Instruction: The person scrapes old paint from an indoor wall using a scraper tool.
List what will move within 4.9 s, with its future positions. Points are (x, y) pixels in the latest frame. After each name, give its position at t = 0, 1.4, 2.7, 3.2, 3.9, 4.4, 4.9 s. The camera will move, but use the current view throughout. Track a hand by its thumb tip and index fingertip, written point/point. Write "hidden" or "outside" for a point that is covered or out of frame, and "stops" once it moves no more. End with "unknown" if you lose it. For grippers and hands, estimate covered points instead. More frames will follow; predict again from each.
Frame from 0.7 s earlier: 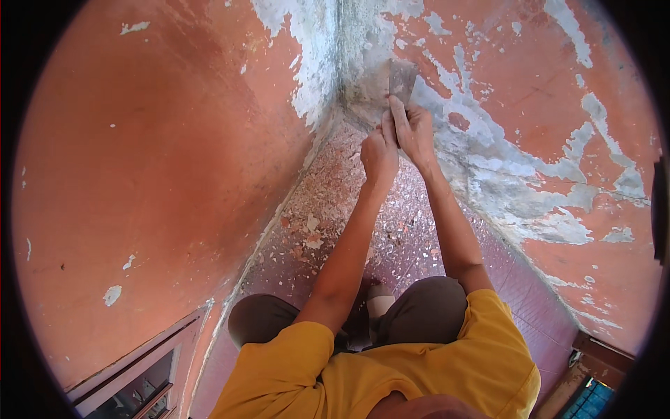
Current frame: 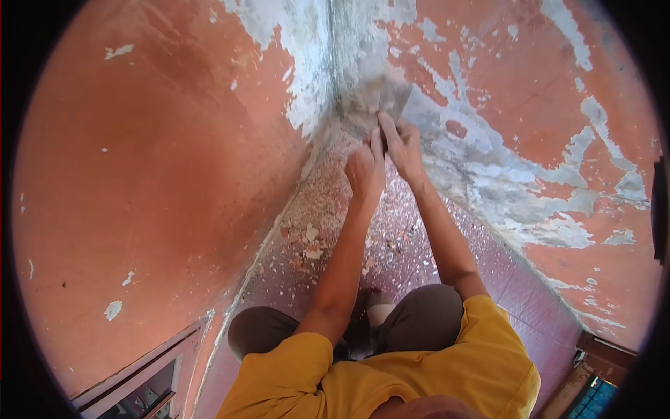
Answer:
metal paint scraper: (388, 113) (379, 121) (375, 119) (383, 115) (380, 123) (385, 109) (394, 113)
left hand: (377, 130)/(379, 153) (369, 134)/(372, 156) (368, 142)/(370, 161) (369, 135)/(372, 156) (370, 140)/(375, 161) (373, 127)/(377, 150) (381, 131)/(384, 151)
right hand: (385, 113)/(372, 114) (374, 120)/(363, 120) (371, 127)/(362, 129) (377, 120)/(368, 119) (376, 126)/(365, 126) (381, 111)/(369, 112) (389, 115)/(377, 120)

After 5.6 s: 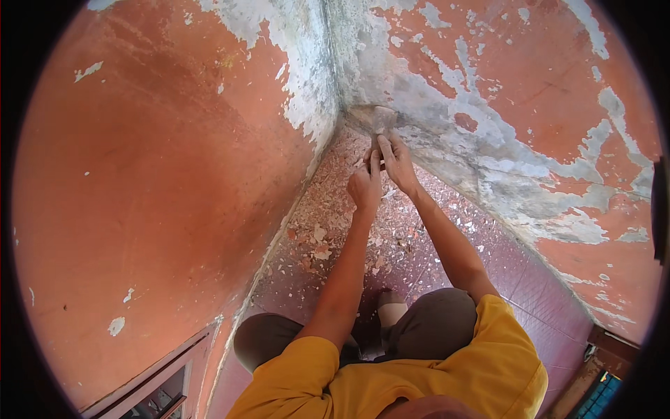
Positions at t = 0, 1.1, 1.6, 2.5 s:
right hand: (382, 137)/(374, 139) (385, 139)/(379, 143) (384, 131)/(378, 127) (388, 134)/(385, 125)

